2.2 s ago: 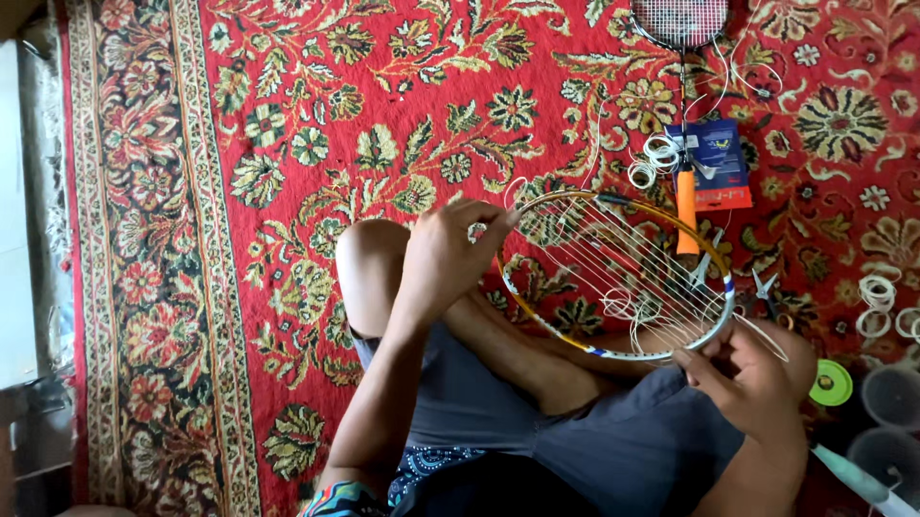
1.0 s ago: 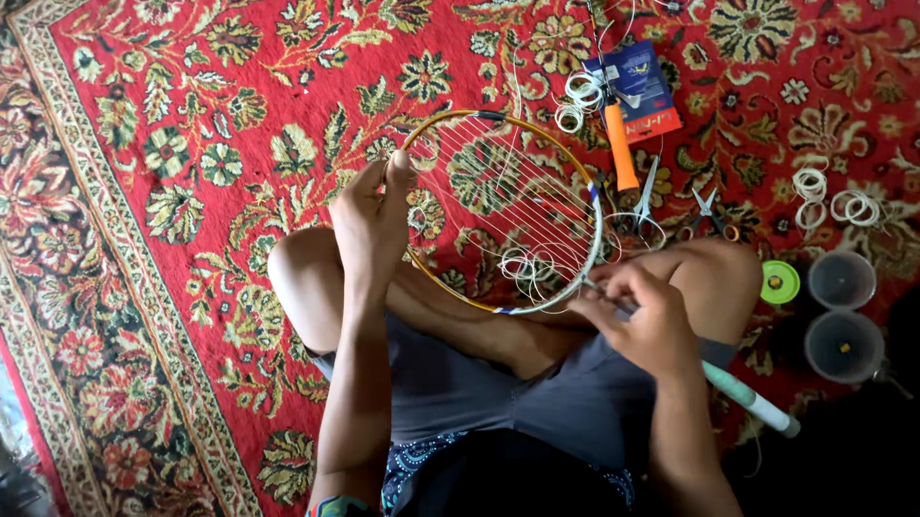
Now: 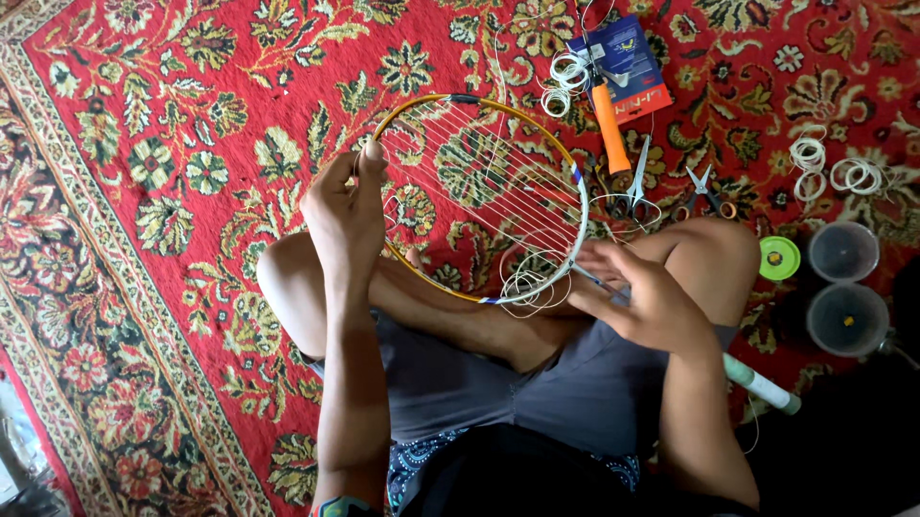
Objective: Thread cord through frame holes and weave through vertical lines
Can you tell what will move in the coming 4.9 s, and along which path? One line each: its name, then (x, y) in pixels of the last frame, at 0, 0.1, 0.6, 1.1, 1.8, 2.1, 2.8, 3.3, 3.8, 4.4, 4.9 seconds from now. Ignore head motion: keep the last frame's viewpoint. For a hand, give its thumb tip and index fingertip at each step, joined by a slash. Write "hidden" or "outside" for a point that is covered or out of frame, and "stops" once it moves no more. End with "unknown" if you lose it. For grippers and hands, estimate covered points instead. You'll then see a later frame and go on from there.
orange and white badminton racket: (479, 200) (475, 199) (431, 161) (413, 171) (465, 176) (487, 177) (605, 135) (548, 171) (558, 157) (569, 149) (574, 169)
white racket string: (532, 280) (531, 282) (552, 279) (687, 253) (513, 229) (475, 182) (365, 198) (404, 189) (365, 129) (377, 198) (428, 151)
left hand: (370, 148)/(380, 170) (363, 145)/(378, 173) (328, 105)/(351, 133) (318, 129)/(337, 149) (311, 153)/(344, 163) (343, 145)/(358, 154) (211, 181)/(215, 168) (380, 142)/(381, 150) (249, 135)/(269, 131) (298, 138)/(314, 130) (368, 131)/(369, 127)
right hand: (574, 300)/(580, 246) (575, 280)/(599, 229) (560, 335)/(590, 335) (903, 299)/(880, 274) (557, 240)/(568, 240) (574, 251)/(583, 246) (671, 234)/(669, 231) (626, 252)/(639, 249) (640, 227)/(639, 239) (644, 234)/(644, 229) (656, 247)/(655, 242)

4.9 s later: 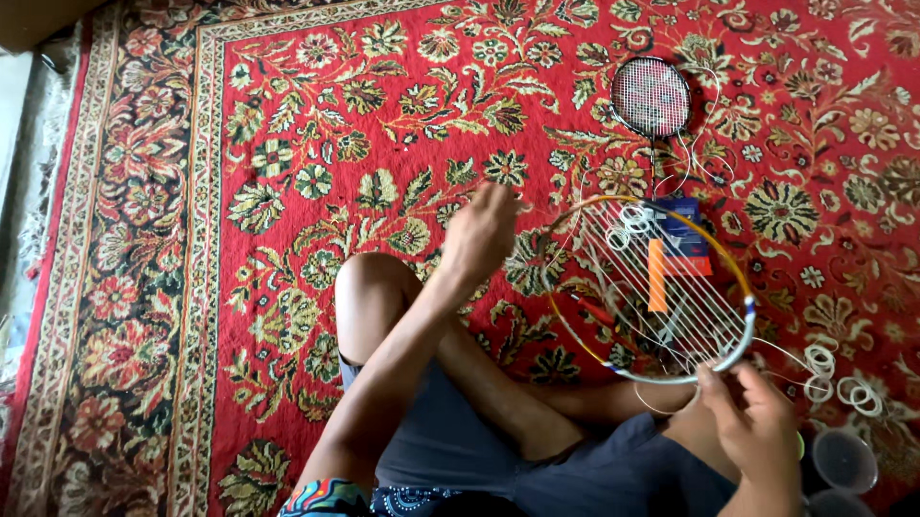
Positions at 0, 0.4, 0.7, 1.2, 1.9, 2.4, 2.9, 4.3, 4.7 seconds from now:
orange and white badminton racket: (648, 290) (646, 276) (620, 235) (582, 233) (536, 220) (537, 247) (528, 263) (566, 250) (587, 287)
white racket string: (546, 233) (529, 235) (567, 187) (603, 325) (606, 357) (577, 366) (608, 347) (552, 222) (515, 223)
left hand: (509, 202)/(509, 199) (493, 205)/(488, 204) (551, 222)/(558, 247) (519, 219)/(529, 248) (478, 200)/(491, 227) (513, 224)/(501, 225) (495, 243)/(493, 243) (524, 250)/(520, 253) (503, 205)/(504, 201)
right hand: (704, 376)/(701, 373) (697, 354)/(699, 372) (651, 325)/(643, 330) (623, 346)/(629, 349) (654, 433)/(632, 434) (577, 437)/(551, 440) (654, 392)/(634, 376) (598, 308)/(600, 344) (634, 366)/(641, 363)

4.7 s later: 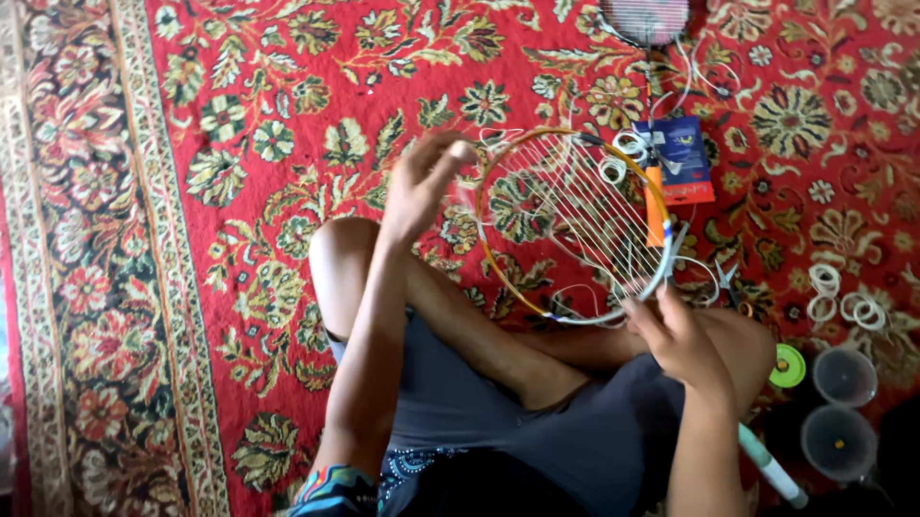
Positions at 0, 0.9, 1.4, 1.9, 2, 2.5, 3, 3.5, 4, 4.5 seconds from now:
orange and white badminton racket: (575, 227) (610, 245) (679, 232) (607, 244) (602, 244) (626, 242) (594, 247) (609, 239) (601, 238) (593, 233)
white racket string: (486, 165) (490, 152) (469, 130) (509, 253) (497, 279) (479, 223) (495, 227) (416, 156) (480, 250) (435, 229)
left hand: (469, 146)/(472, 141) (475, 156)/(477, 119) (340, 123)/(350, 127) (509, 178)/(508, 175) (515, 185)/(497, 197) (393, 121)/(380, 106) (494, 161)/(499, 170) (404, 111)/(397, 130) (428, 159)/(424, 131) (438, 165)/(443, 167)
right hand: (628, 307)/(635, 302) (665, 325)/(658, 311) (721, 325)/(720, 302) (665, 323)/(675, 322) (663, 320)/(680, 340) (676, 327)/(699, 324) (669, 333)/(680, 311) (684, 323)/(684, 293) (658, 312)/(651, 324) (646, 310)/(632, 314)

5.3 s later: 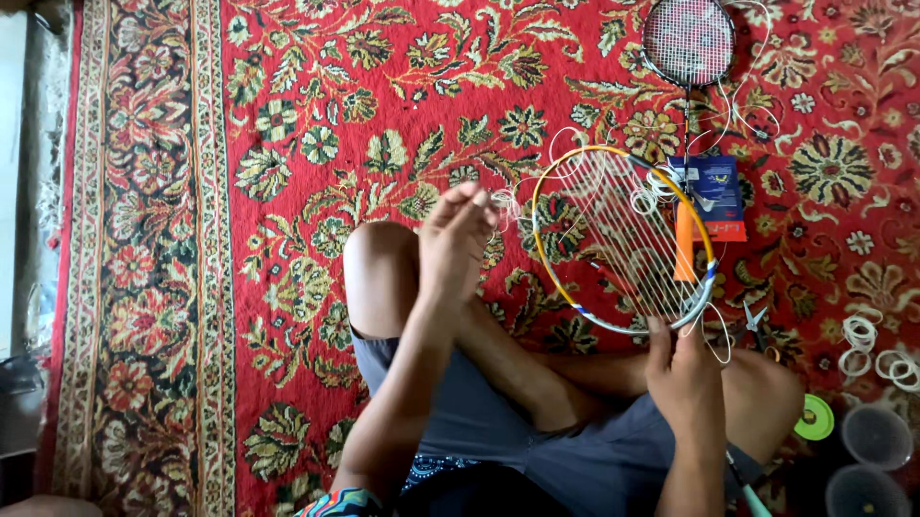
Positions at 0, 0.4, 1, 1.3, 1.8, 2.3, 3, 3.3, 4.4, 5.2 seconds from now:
orange and white badminton racket: (624, 240) (632, 231) (630, 233) (631, 231) (620, 256) (631, 255) stops
white racket string: (506, 208) (531, 215) (538, 229) (528, 244) (535, 149) (522, 160) (529, 157) (544, 150) (542, 152) (552, 161)
left hand: (477, 202)/(477, 189) (523, 237)/(519, 218) (541, 251)/(529, 248) (588, 260)/(598, 252) (529, 156)/(529, 144) (507, 170)/(507, 158) (520, 173)/(511, 156) (524, 173)/(514, 154) (539, 179)/(550, 172) (556, 193)/(556, 165)
right hand: (652, 326)/(664, 333) (659, 321)/(663, 326) (659, 324)/(661, 322) (658, 323)/(658, 330) (657, 347)/(648, 342) (667, 351)/(653, 343) (668, 354)/(652, 348) (670, 355)/(653, 351) (669, 353)/(653, 348) (668, 350)/(654, 342)

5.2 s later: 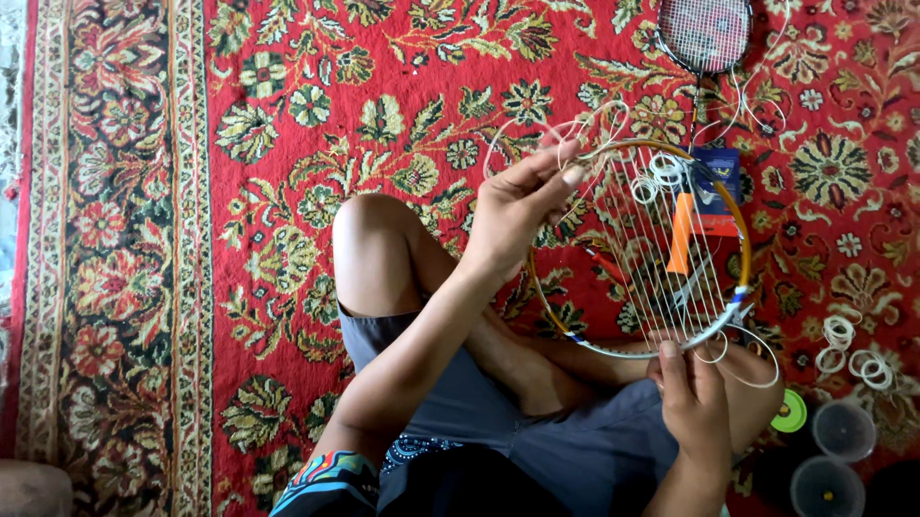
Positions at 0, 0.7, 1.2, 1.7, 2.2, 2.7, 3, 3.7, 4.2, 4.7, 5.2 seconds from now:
orange and white badminton racket: (638, 248) (628, 175) (627, 178) (623, 180) (622, 181) (619, 183) (619, 183) (648, 200) (634, 199) (707, 170) (681, 162)
white racket string: (572, 141) (601, 218) (594, 217) (598, 217) (598, 219) (598, 216) (597, 217) (615, 240) (611, 239) (571, 271) (637, 304)
left hand: (574, 176)/(575, 146) (627, 288)/(621, 276) (629, 302)/(618, 281) (622, 298)/(608, 271) (622, 304)/(575, 262) (616, 302)/(579, 268) (617, 305)/(578, 265) (647, 339)/(642, 330) (631, 323)/(630, 318) (505, 239)/(507, 246) (654, 326)/(644, 312)
right hand: (669, 345)/(653, 336) (642, 328)/(650, 298) (649, 332)/(646, 318) (640, 333)/(638, 327) (645, 333)/(644, 326) (645, 333)/(642, 324) (645, 331)/(642, 323) (638, 327)/(624, 317) (634, 336)/(632, 332) (674, 292)/(664, 299) (651, 298)/(644, 293)

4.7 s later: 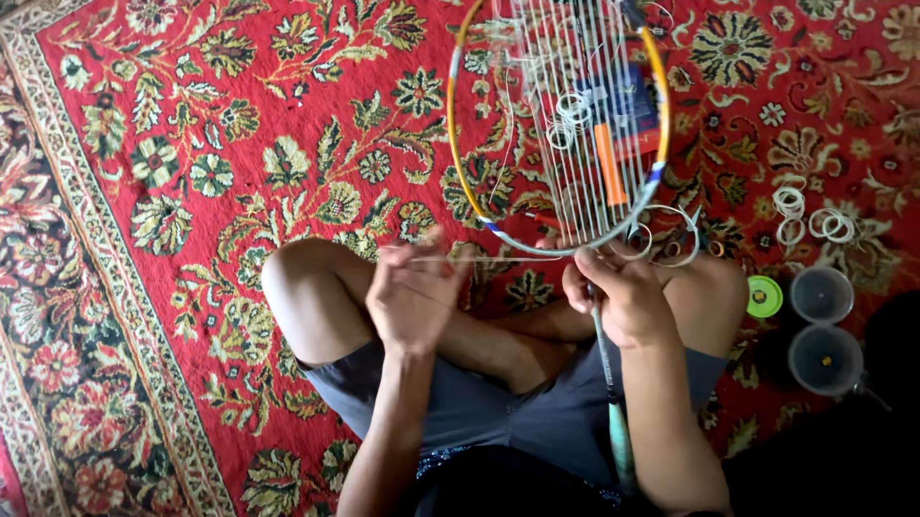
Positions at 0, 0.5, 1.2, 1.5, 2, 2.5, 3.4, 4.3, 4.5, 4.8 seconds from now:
orange and white badminton racket: (558, 118) (538, 116) (574, 104) (575, 105) (541, 120) (691, 85) (638, 94) (581, 101) (576, 105) (647, 94)
white racket string: (474, 260) (547, 268) (524, 266) (542, 274) (535, 282) (510, 253) (507, 232) (538, 271) (547, 275) (514, 315)
left hand: (400, 253)/(401, 260) (568, 285)/(558, 272) (477, 279)/(488, 246) (535, 299)/(534, 303) (537, 298)/(530, 306) (398, 244)/(399, 287) (489, 271)/(478, 235) (536, 280)/(538, 260) (556, 307)/(552, 302) (500, 366)/(490, 353)
right hand: (574, 245)/(569, 255) (562, 256)/(554, 253) (575, 266)/(571, 273) (578, 260)/(565, 268) (551, 272)/(545, 264) (645, 246)/(633, 248) (608, 253)/(609, 271) (569, 261)/(571, 271) (564, 268)/(573, 284) (609, 254)/(617, 276)

